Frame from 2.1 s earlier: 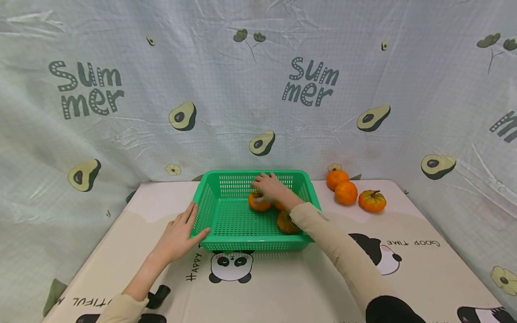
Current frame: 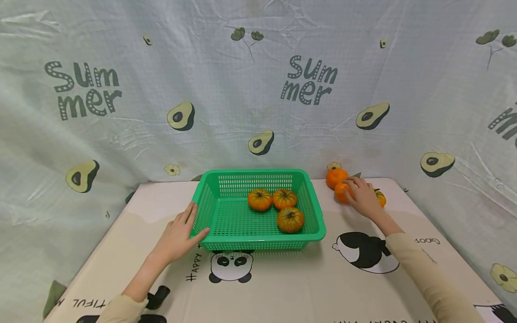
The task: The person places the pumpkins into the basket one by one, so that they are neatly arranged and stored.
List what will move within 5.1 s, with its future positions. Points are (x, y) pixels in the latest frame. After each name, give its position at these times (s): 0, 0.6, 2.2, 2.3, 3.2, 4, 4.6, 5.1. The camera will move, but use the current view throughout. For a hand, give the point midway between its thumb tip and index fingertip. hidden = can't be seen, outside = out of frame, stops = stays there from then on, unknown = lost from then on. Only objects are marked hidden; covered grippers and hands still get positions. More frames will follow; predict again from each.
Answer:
small orange pumpkin: (345, 192) (346, 193) (349, 205) (349, 205) (348, 205) (348, 205) (341, 201) (337, 194)
right hand: (340, 187) (343, 181) (340, 203) (339, 204) (336, 203) (336, 202) (330, 200) (327, 193)

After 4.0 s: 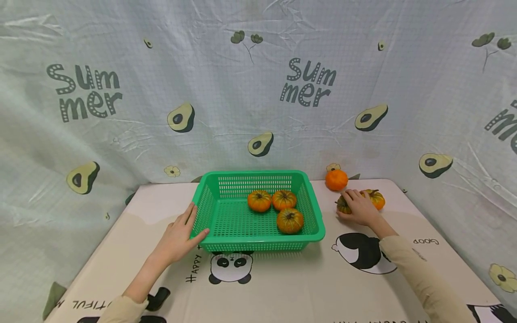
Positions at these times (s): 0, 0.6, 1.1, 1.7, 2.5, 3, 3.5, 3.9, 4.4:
small orange pumpkin: (347, 205) (340, 202) (337, 195) (320, 191) (297, 192) (275, 193) (254, 194) (252, 201) (253, 214)
right hand: (335, 203) (329, 200) (326, 194) (309, 191) (283, 192) (262, 192) (242, 192) (239, 203) (240, 217)

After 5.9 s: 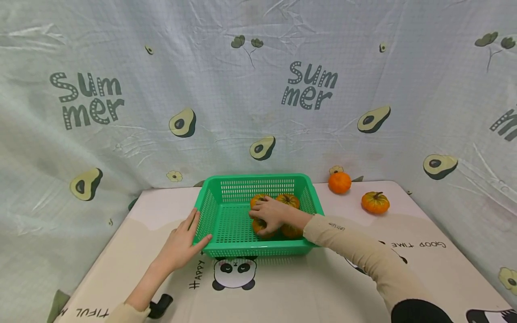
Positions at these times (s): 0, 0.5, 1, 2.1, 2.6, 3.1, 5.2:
small orange pumpkin: (339, 182) (339, 182) (339, 182) (339, 182) (339, 182) (339, 183) (345, 192)
right hand: (250, 226) (251, 226) (249, 218) (296, 188) (320, 189) (336, 182) (334, 188)

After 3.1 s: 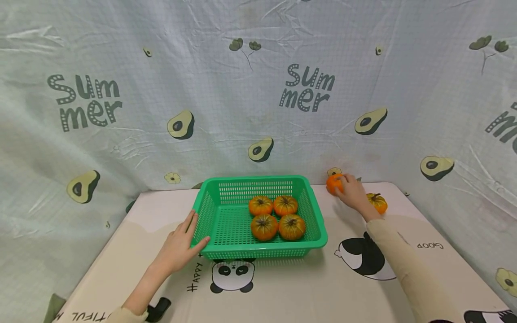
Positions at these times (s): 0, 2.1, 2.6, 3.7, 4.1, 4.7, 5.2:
small orange pumpkin: (337, 185) (343, 193) (344, 195) (343, 195) (341, 195) (336, 194) (326, 190)
right hand: (334, 183) (332, 189) (335, 192) (332, 193) (331, 193) (326, 191) (316, 189)

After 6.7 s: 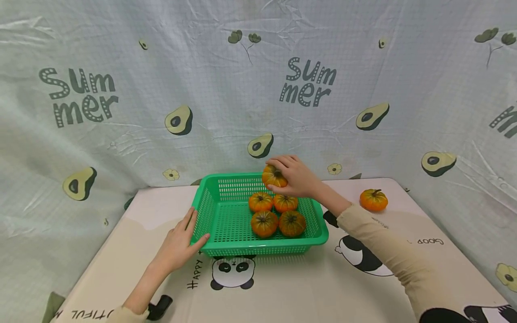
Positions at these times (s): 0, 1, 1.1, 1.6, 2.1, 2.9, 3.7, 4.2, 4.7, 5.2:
small orange pumpkin: (275, 177) (238, 187) (238, 188) (237, 193) (237, 206) stops
right hand: (263, 175) (228, 184) (227, 184) (225, 191) (225, 199) (226, 206) (235, 188) (257, 191) (292, 200) (332, 201)

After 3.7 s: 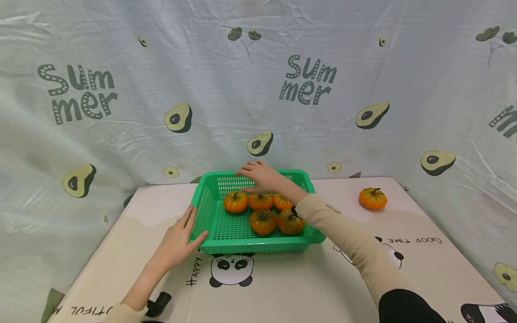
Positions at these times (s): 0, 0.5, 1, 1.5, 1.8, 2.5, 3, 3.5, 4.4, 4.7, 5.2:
small orange pumpkin: (372, 199) (372, 199) (372, 199) (372, 199) (372, 199) (373, 199) (372, 199) (372, 199) (370, 197) (363, 198) (345, 193)
right hand: (235, 185) (257, 188) (292, 198) (331, 198) (356, 192) (373, 188) (368, 192) (366, 194) (365, 193) (356, 194) (337, 190)

